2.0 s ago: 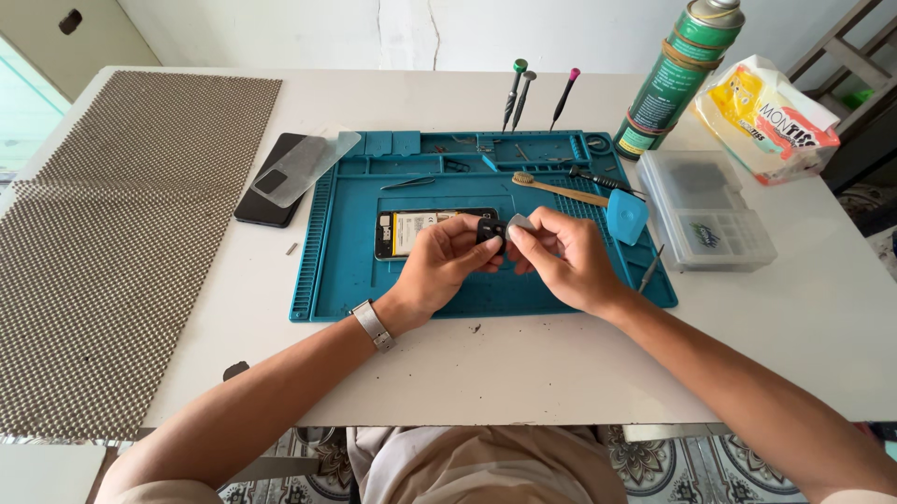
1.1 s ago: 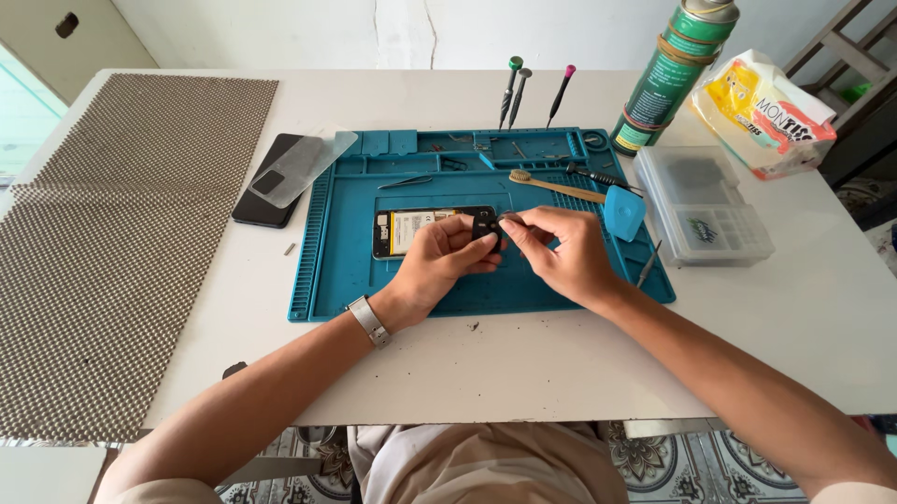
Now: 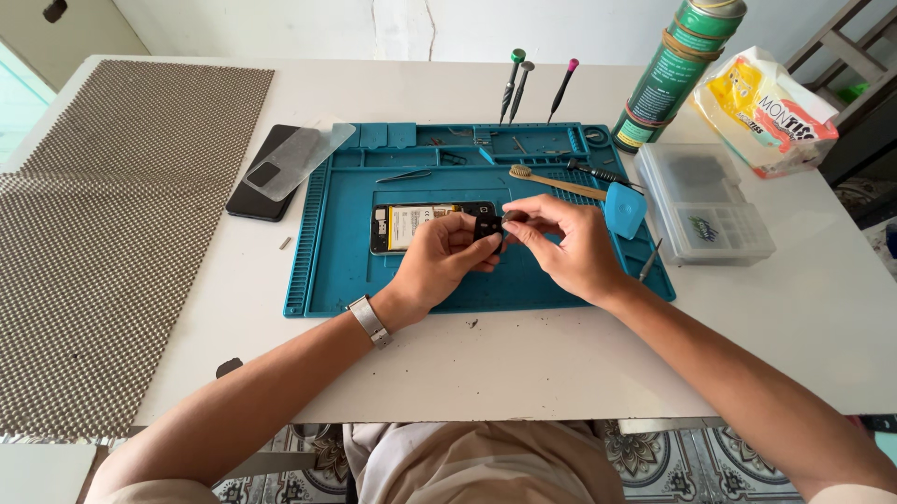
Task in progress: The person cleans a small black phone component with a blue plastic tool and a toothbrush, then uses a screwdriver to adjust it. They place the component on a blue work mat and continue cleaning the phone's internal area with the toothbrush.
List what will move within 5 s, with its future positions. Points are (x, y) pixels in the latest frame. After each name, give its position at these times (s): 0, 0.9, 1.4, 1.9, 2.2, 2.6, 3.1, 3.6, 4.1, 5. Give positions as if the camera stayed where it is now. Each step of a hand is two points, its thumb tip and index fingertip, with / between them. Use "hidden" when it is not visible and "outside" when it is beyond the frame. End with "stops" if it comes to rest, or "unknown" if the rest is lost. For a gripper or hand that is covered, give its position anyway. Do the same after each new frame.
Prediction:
right hand: (511, 230)/(506, 212) (515, 228)/(508, 221) (512, 230)/(509, 226) (516, 226)/(511, 223) (514, 228)/(511, 225) (514, 229)/(510, 227) (514, 232)/(510, 229) (511, 231)/(510, 229) (514, 230)/(512, 229) (520, 232)/(521, 229)

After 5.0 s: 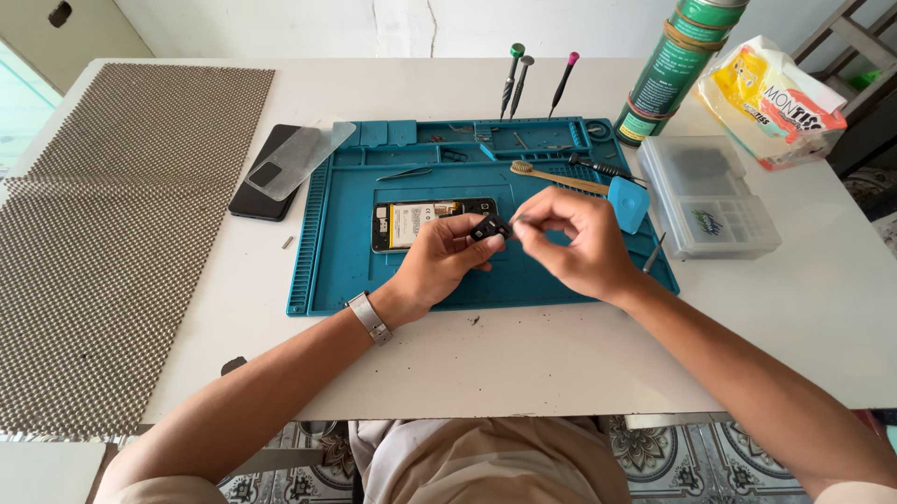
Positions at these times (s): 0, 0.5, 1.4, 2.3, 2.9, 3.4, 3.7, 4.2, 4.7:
small black camera cover: (489, 230) (495, 230) (500, 239) (500, 243) (493, 244) (496, 240) (501, 228) (507, 236) (502, 243)
thin metal pry pick: (520, 220) (521, 215) (513, 223) (504, 228) (503, 227) (502, 227) (508, 216) (518, 213) (506, 227)
left hand: (498, 242)/(505, 237) (499, 243)/(508, 237) (506, 253)/(515, 246) (509, 260)/(515, 253) (510, 257)/(518, 253) (510, 258)/(512, 248) (487, 228)/(485, 197) (502, 255)/(511, 223) (501, 256)/(510, 242)
right hand: (523, 228)/(524, 226) (529, 220)/(523, 219) (520, 225)/(518, 219) (507, 235)/(509, 228) (501, 241)/(498, 235) (504, 233)/(507, 226) (517, 224)/(515, 218) (518, 219)/(519, 214) (510, 230)/(510, 223)

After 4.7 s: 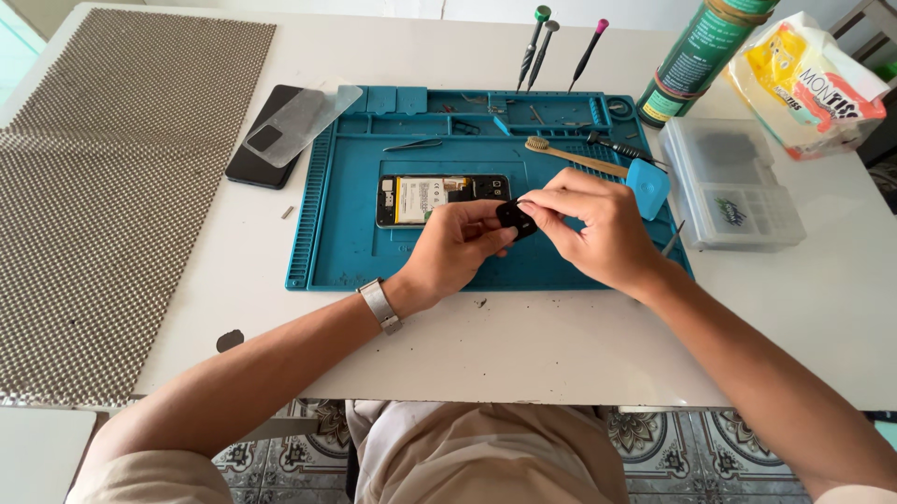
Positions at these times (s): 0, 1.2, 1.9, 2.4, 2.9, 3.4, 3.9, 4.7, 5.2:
thin metal pry pick: (523, 203) (527, 196) (533, 195) (539, 194) (527, 199) (526, 205) (523, 205) (523, 211) (527, 202)
right hand: (527, 207)/(527, 200) (527, 205)/(529, 200) (526, 214)/(530, 209) (547, 196)/(549, 199) (532, 203)/(534, 198) (529, 204)/(530, 203) (527, 209)/(525, 211) (528, 214)/(523, 207) (532, 206)/(528, 199)

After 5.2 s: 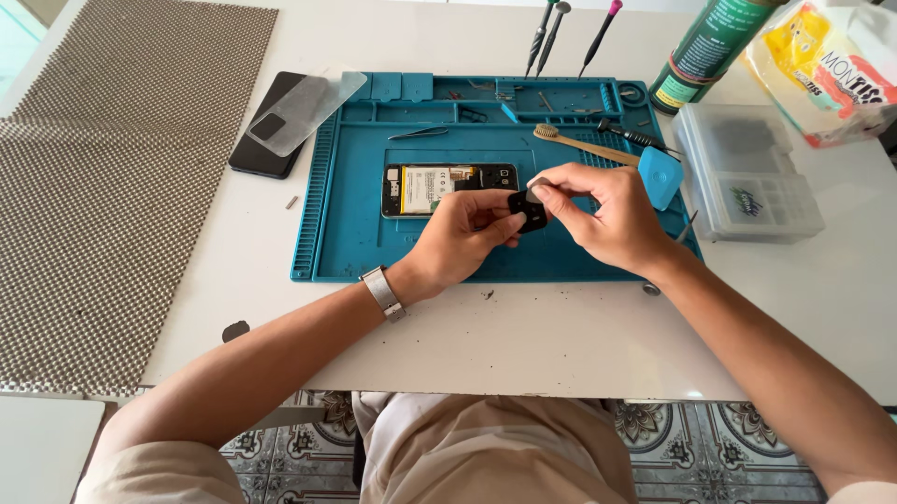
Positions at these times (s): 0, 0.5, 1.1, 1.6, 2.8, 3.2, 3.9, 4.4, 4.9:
thin metal pry pick: (535, 190) (532, 207) (535, 194) (531, 204) (538, 200) (535, 194) (552, 177) (541, 185) (537, 191)
right hand: (541, 194)/(537, 187) (540, 207)/(528, 192) (540, 196)/(533, 183) (540, 205)/(527, 191) (545, 201)/(530, 188) (542, 195)/(534, 183) (561, 175)/(549, 179) (548, 191)/(545, 182) (541, 194)/(543, 191)

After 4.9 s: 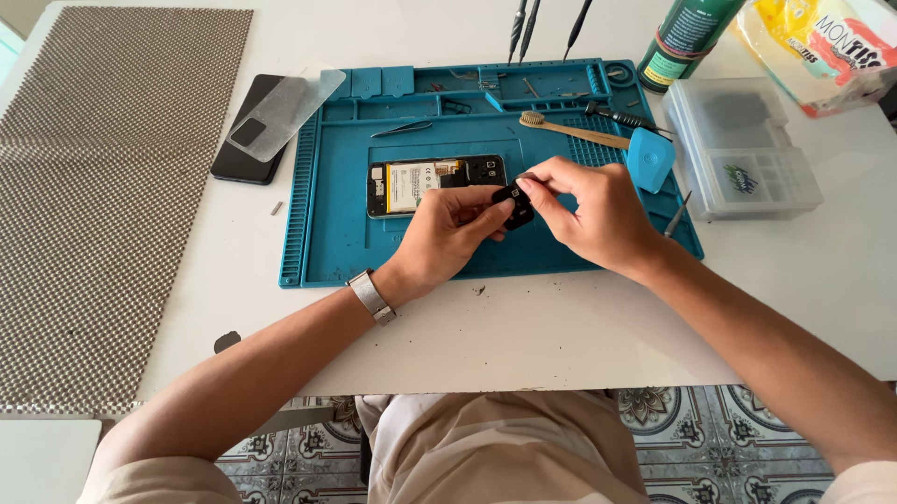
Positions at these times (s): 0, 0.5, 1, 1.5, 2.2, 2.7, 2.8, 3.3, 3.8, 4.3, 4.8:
thin metal pry pick: (521, 182) (516, 191) (527, 179) (521, 192) (518, 196) (515, 201) (516, 197) (520, 191) (518, 198) stops
left hand: (508, 208)/(519, 196) (509, 213)/(517, 209) (506, 208)/(516, 199) (505, 206)/(515, 194) (501, 207)/(514, 195) (503, 211)/(514, 201) (501, 207)/(513, 195) (499, 204)/(510, 191) (501, 211)/(513, 202) (500, 205)/(513, 198) (508, 218)/(507, 222)
right hand: (526, 185)/(529, 182) (517, 196)/(520, 192) (528, 181)/(537, 171) (521, 186)/(530, 200) (516, 189)/(529, 205) (513, 195)/(525, 212) (513, 191)/(528, 211) (521, 183)/(534, 203) (516, 194)/(527, 214) (519, 186)/(534, 208) (517, 193)/(534, 213)

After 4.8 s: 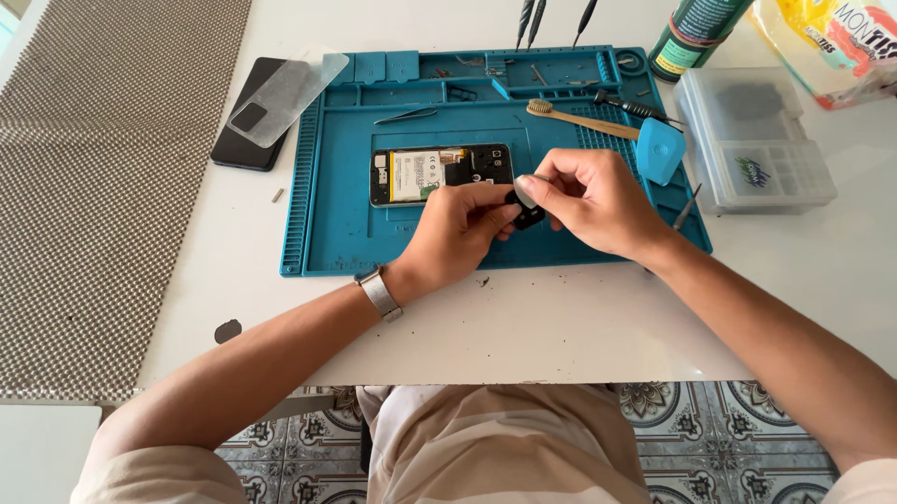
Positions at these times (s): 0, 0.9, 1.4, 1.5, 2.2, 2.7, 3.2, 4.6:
small black camera cover: (526, 211) (521, 204) (520, 205) (517, 207) (522, 202) (517, 197) (522, 206) (521, 186)
thin metal pry pick: (524, 192) (528, 194) (532, 194) (524, 200) (562, 164) (546, 172) (552, 256) (552, 256)
left hand: (515, 211)/(513, 215) (511, 203)/(519, 198) (510, 207)/(517, 200) (510, 206)/(518, 196) (510, 205)/(521, 191) (507, 196)/(520, 188) (514, 203)/(517, 195) (505, 190)/(507, 181)
right hand: (524, 185)/(541, 206) (525, 190)/(543, 206) (527, 189)/(546, 206) (523, 197)/(539, 208) (561, 166)/(585, 185) (548, 174)/(549, 159) (534, 196)/(529, 184) (539, 183)/(539, 168)

